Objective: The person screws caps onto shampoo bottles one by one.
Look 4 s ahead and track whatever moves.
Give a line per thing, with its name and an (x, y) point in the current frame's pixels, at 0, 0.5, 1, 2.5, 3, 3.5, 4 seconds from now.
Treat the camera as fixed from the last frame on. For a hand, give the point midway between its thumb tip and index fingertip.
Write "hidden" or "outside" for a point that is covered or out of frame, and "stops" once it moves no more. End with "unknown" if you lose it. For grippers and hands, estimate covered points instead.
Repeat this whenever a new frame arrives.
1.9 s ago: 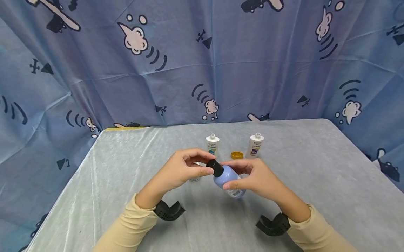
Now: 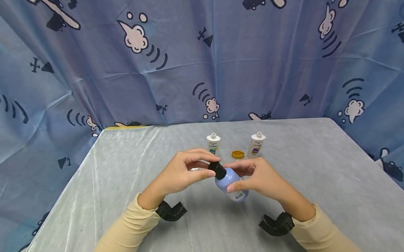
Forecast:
blue shampoo bottle: (230, 183) (230, 184) (226, 182) (198, 145) (176, 133) (167, 135) (168, 142)
black bottle cap: (218, 170) (218, 170) (217, 166) (193, 129) (171, 117) (163, 121) (164, 130)
left hand: (223, 167) (224, 166) (226, 164) (202, 125) (180, 113) (174, 118) (174, 125)
right hand: (231, 176) (231, 177) (229, 174) (206, 140) (184, 128) (176, 130) (176, 137)

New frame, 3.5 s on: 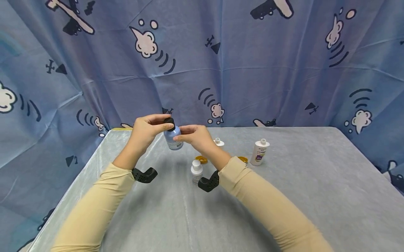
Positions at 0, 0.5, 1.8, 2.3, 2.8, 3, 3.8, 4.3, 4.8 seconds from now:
blue shampoo bottle: (174, 137) (174, 144) (173, 156) stops
black bottle cap: (169, 124) (170, 132) (170, 143) stops
white shampoo bottle with green label: (218, 143) (218, 143) (218, 143) (218, 143) (218, 143) (218, 143) (218, 143) (220, 153) (220, 153)
left hand: (179, 121) (180, 128) (181, 140) (182, 140) (191, 132) (198, 135) (211, 146) (212, 153) (212, 158)
right hand: (181, 133) (181, 140) (184, 143) (188, 139) (208, 128) (216, 128) (228, 143) (226, 146) (223, 149)

